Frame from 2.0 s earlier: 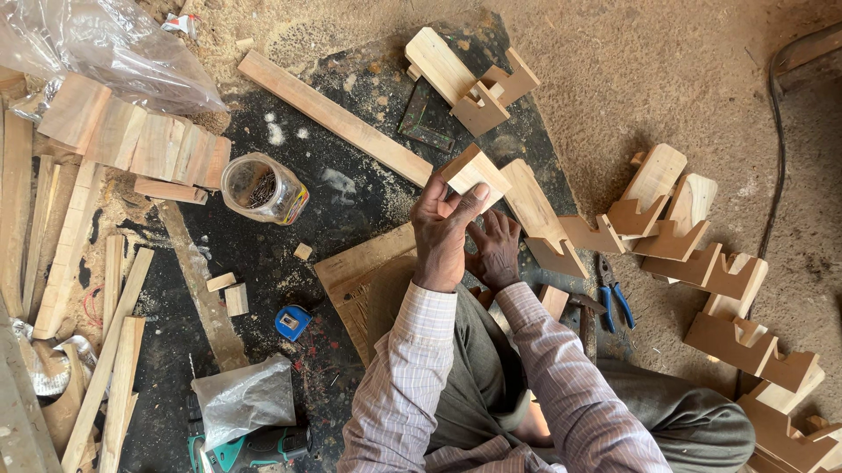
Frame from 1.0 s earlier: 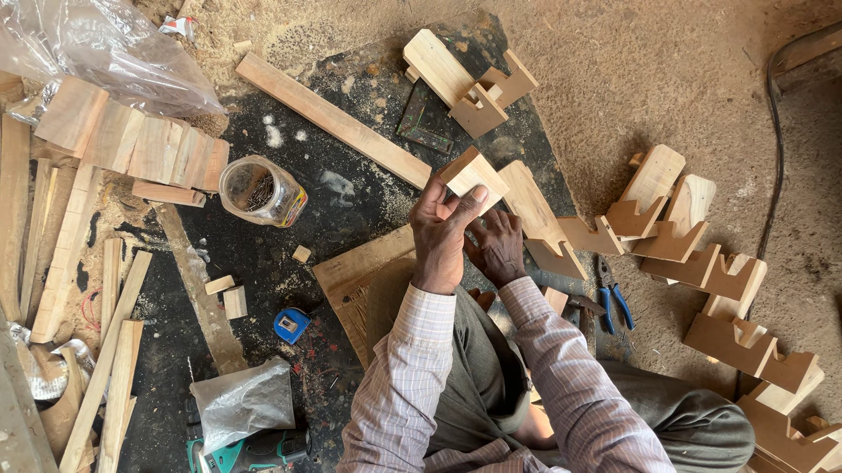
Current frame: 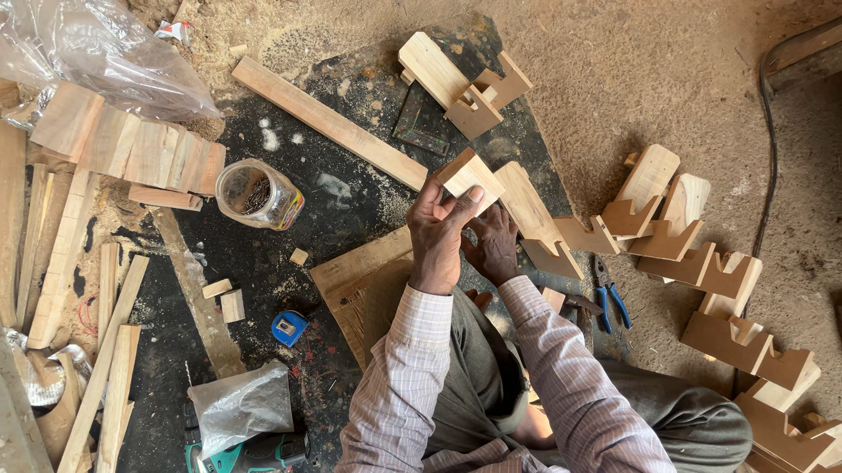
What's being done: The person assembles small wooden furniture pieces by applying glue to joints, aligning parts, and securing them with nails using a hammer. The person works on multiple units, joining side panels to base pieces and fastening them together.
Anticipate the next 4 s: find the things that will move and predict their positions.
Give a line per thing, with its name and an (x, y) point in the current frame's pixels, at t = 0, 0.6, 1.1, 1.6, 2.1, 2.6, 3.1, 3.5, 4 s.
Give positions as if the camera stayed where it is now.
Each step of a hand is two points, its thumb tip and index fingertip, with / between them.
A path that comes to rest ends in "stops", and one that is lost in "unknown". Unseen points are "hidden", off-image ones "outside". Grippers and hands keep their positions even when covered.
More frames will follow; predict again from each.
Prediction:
small wooden block pair: (471, 180) (471, 183) (469, 180) (503, 196) (526, 224) (521, 225) stops
left hand: (478, 194)/(466, 169) (477, 194)/(466, 171) (474, 193)/(462, 170) (503, 220)/(487, 183) (522, 254)/(505, 225) stops
right hand: (458, 240)/(463, 223) (461, 239)/(465, 222) (462, 238)/(475, 210) (542, 274)/(559, 226) (512, 293)/(564, 234) (538, 272)/(576, 240) (541, 278)/(581, 238) (505, 301)/(564, 232) (486, 326)/(543, 243)

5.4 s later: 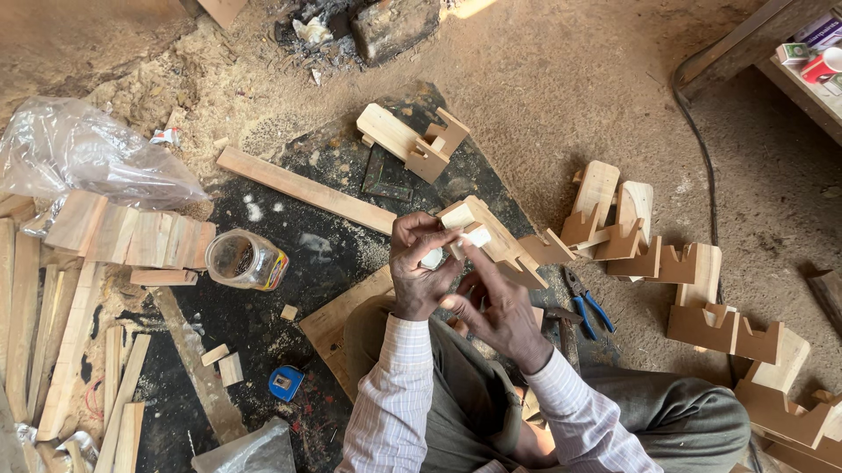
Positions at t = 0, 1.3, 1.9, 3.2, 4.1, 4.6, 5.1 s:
small wooden block pair: (458, 230) (473, 254) (475, 262) (474, 261) (449, 246) (456, 251) (460, 248)
left hand: (469, 253)/(458, 229) (465, 277)/(458, 246) (464, 284)/(463, 250) (461, 279)/(462, 238) (459, 270)/(442, 238) (463, 271)/(442, 241) (467, 266)/(445, 240)
right hand: (449, 303)/(468, 243) (482, 310)/(502, 246) (487, 310)/(511, 253) (494, 325)/(507, 249) (448, 327)/(487, 244) (476, 293)/(510, 247) (511, 313)/(520, 255)

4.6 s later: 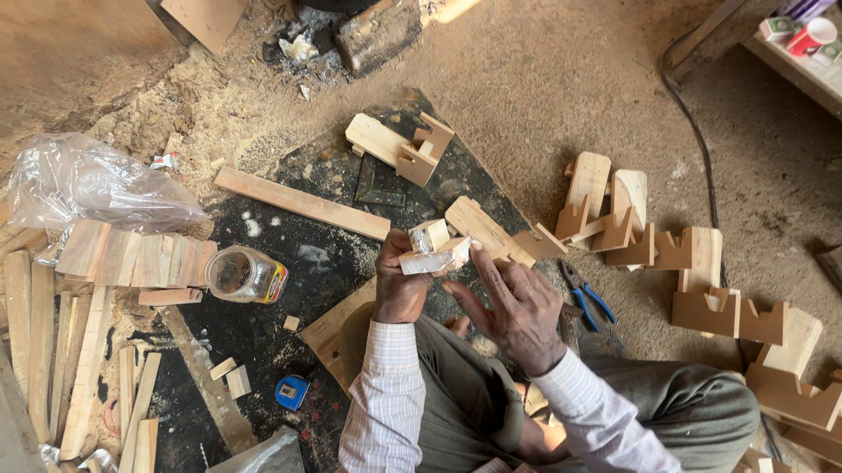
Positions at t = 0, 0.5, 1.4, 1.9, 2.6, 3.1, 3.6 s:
small wooden block pair: (433, 250) (437, 247) (445, 246) (451, 243) (466, 244) (473, 245) (534, 271)
left hand: (441, 269)/(419, 241) (445, 264)/(423, 240) (450, 259)/(428, 238) (449, 254)/(432, 235) (451, 251)/(445, 240) (470, 260)/(456, 240) (530, 276)/(524, 252)
right hand: (448, 289)/(474, 242) (483, 307)/(489, 249) (454, 313)/(479, 243) (472, 281)/(508, 229) (469, 291)/(497, 233) (526, 287)/(581, 246) (548, 307)/(589, 275)

